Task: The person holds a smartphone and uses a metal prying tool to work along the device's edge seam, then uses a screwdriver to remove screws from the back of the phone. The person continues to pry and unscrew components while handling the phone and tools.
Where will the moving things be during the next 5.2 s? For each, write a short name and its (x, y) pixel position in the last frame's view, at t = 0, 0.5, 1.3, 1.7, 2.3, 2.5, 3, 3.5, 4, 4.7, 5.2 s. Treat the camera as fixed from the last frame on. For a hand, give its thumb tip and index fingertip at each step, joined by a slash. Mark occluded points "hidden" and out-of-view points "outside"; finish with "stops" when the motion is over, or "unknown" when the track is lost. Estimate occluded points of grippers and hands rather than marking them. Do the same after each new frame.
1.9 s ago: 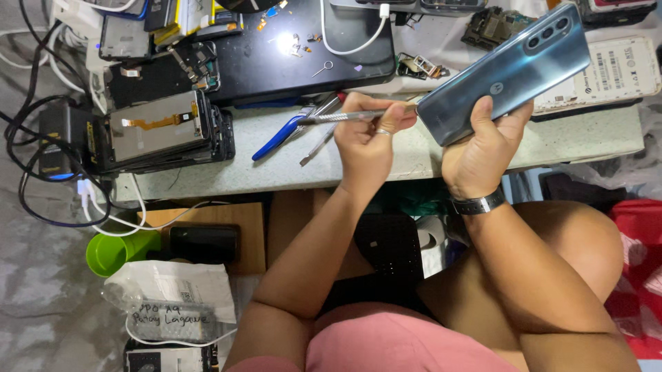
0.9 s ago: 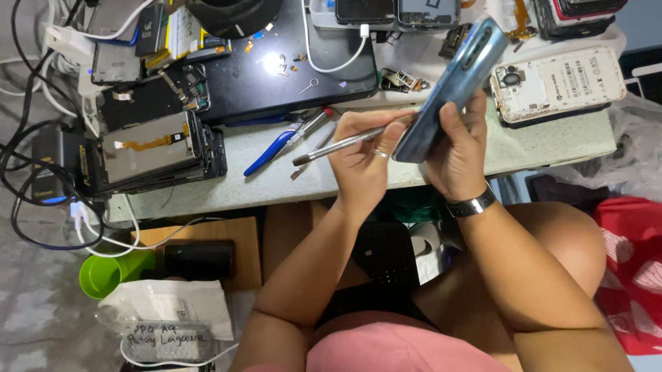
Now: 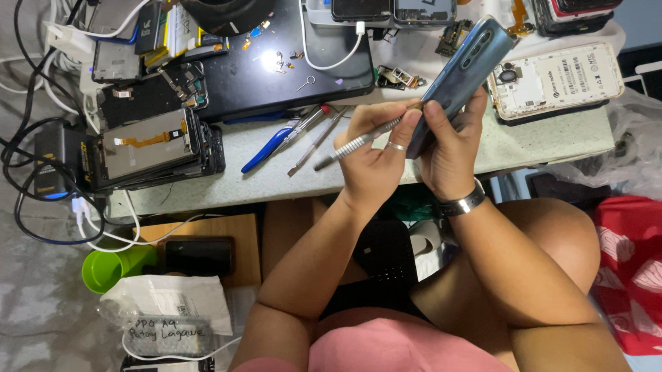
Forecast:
blue Motorola smartphone: (459, 85) (465, 85) (451, 94) (449, 92) (436, 100) (441, 94) (440, 94) (441, 93) (436, 100) (445, 99) (433, 97)
metal prying tool with ribbed handle: (364, 138) (383, 166) (344, 109) (373, 147) (339, 111) (343, 129) (332, 114) (366, 151) (348, 115) (346, 127) (331, 113)
left hand: (415, 117)/(401, 109) (418, 120)/(403, 118) (398, 98)/(388, 100) (401, 111)/(396, 114) (382, 104)/(371, 109) (390, 109)/(379, 110) (382, 100)/(371, 105) (398, 115)/(389, 109) (386, 101)/(375, 107) (391, 107)/(380, 111) (378, 104)/(368, 107)
right hand: (431, 104)/(462, 74) (424, 105)/(464, 86) (414, 107)/(463, 87) (405, 110)/(456, 92) (402, 116)/(446, 90) (403, 112)/(450, 91) (408, 108)/(449, 87) (407, 107)/(452, 86) (412, 105)/(452, 87) (414, 105)/(458, 90) (422, 100)/(444, 80)

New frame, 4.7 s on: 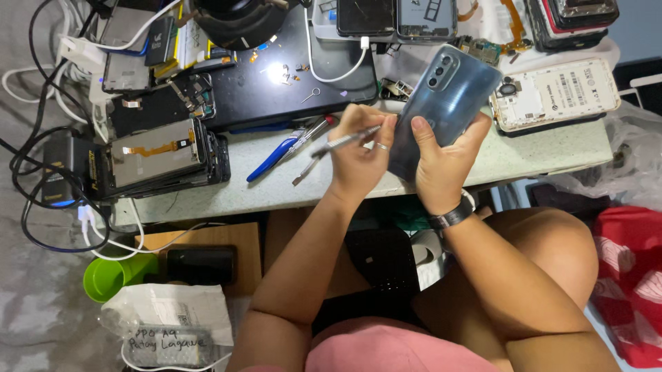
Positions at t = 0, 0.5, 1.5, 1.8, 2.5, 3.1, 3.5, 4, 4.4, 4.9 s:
blue Motorola smartphone: (445, 112) (433, 110) (422, 130) (419, 130) (419, 137) stops
metal prying tool with ribbed handle: (350, 138) (335, 125) (309, 144) (312, 149) (323, 169) (345, 195) (353, 196) (359, 203) (361, 190) (366, 131)
left hand: (393, 120)/(382, 123) (380, 117)/(371, 119) (350, 123)/(341, 117) (354, 131)/(347, 122) (360, 140)/(352, 134) (395, 167)/(383, 155) (401, 166)/(392, 158) (396, 163)/(397, 159) (394, 153)/(397, 149) (403, 137)/(392, 133)
right hand: (415, 118)/(457, 104) (423, 113)/(443, 94) (442, 135)/(418, 104) (447, 136)/(423, 109) (431, 136)/(432, 127) (437, 142)/(429, 129) (435, 143)/(429, 131) (429, 152)/(429, 132) (428, 142)/(428, 135) (426, 144)/(426, 136)

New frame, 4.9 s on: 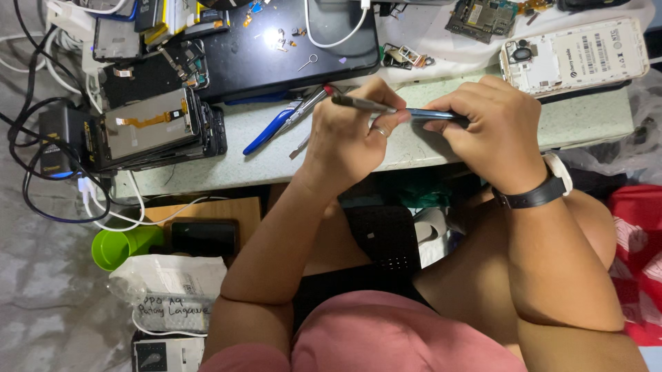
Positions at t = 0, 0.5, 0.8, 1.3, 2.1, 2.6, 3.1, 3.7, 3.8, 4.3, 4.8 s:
metal prying tool with ribbed handle: (366, 105) (379, 190) (376, 166) (379, 56) (355, 144) (367, 162) (359, 163) (363, 152) (365, 155) (360, 146) (377, 76)
left hand: (406, 113)/(395, 108) (406, 133)/(399, 134) (399, 116)/(404, 116) (412, 92)/(397, 82) (403, 124)/(401, 113) (404, 122)/(408, 119) (403, 123)/(405, 119) (394, 124)/(404, 116) (398, 123)/(405, 116) (405, 122)/(399, 115) (416, 103)/(398, 91)
right hand: (432, 121)/(432, 111) (434, 117)/(438, 108) (436, 117)/(438, 110) (432, 116)/(436, 109) (435, 115)/(438, 101) (440, 114)/(440, 99) (439, 115)/(441, 100) (438, 115)/(439, 101) (437, 115)/(439, 101) (437, 115)/(439, 104) (434, 115)/(439, 107)

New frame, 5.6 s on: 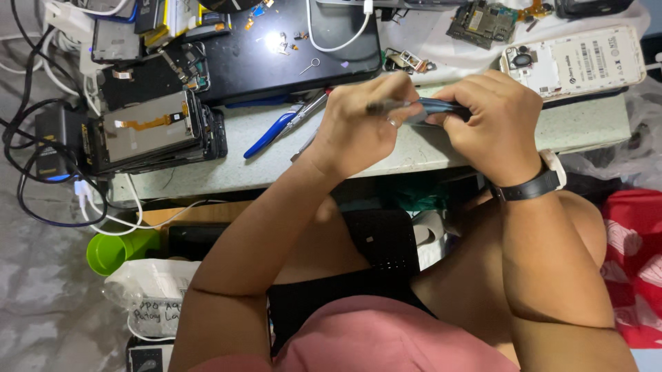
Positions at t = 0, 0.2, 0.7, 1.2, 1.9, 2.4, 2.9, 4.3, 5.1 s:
metal prying tool with ribbed handle: (391, 105) (389, 72) (375, 158) (405, 47) (377, 115) (383, 135) (413, 50) (373, 161) (389, 170)
left hand: (411, 106)/(405, 101) (418, 96)/(403, 86) (413, 118)/(412, 114) (422, 88)/(414, 75) (401, 113)/(405, 102) (413, 112)/(412, 102) (427, 80)/(414, 72) (416, 131)/(415, 121) (415, 129)/(419, 118)

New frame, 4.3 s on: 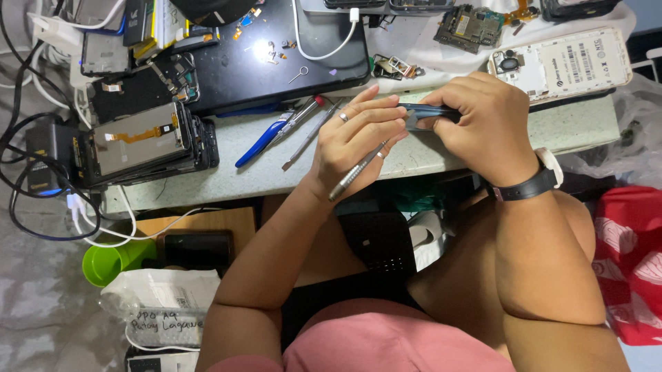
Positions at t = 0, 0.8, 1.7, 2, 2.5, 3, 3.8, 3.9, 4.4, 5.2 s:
metal prying tool with ribbed handle: (360, 167) (376, 176) (386, 54) (380, 109) (383, 85) (408, 54) (352, 172) (353, 180) (374, 201) (400, 56)
left hand: (402, 136)/(401, 127) (401, 135)/(403, 124) (413, 97)/(401, 85) (404, 109)/(399, 105) (409, 106)/(398, 95) (420, 94)/(407, 78) (398, 139)/(394, 131) (390, 140)/(395, 137) (402, 138)/(388, 143) (412, 98)/(400, 83)

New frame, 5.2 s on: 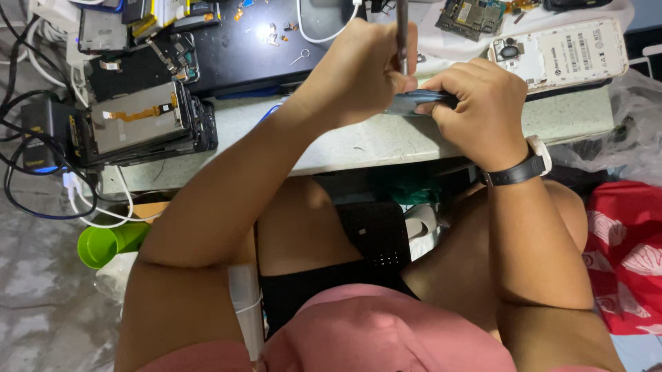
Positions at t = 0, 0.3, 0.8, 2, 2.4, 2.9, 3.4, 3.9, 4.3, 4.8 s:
blue Motorola smartphone: (416, 100) (421, 98) (427, 97) (420, 100) (421, 100) (447, 101) (427, 100) (411, 99) stops
metal prying tool with ribbed handle: (402, 39) (380, 93) (396, 100) (417, 37) (424, 19) (497, 59) (454, 53) (382, 35) (393, 36) (386, 41)
left hand: (414, 82)/(402, 67) (408, 98)/(402, 86) (405, 97)/(403, 89) (424, 79)/(410, 65) (419, 79)/(412, 70) (423, 92)/(429, 78) (425, 86)/(431, 67) (408, 77)/(404, 64) (415, 77)/(412, 66) (413, 87)/(411, 79)

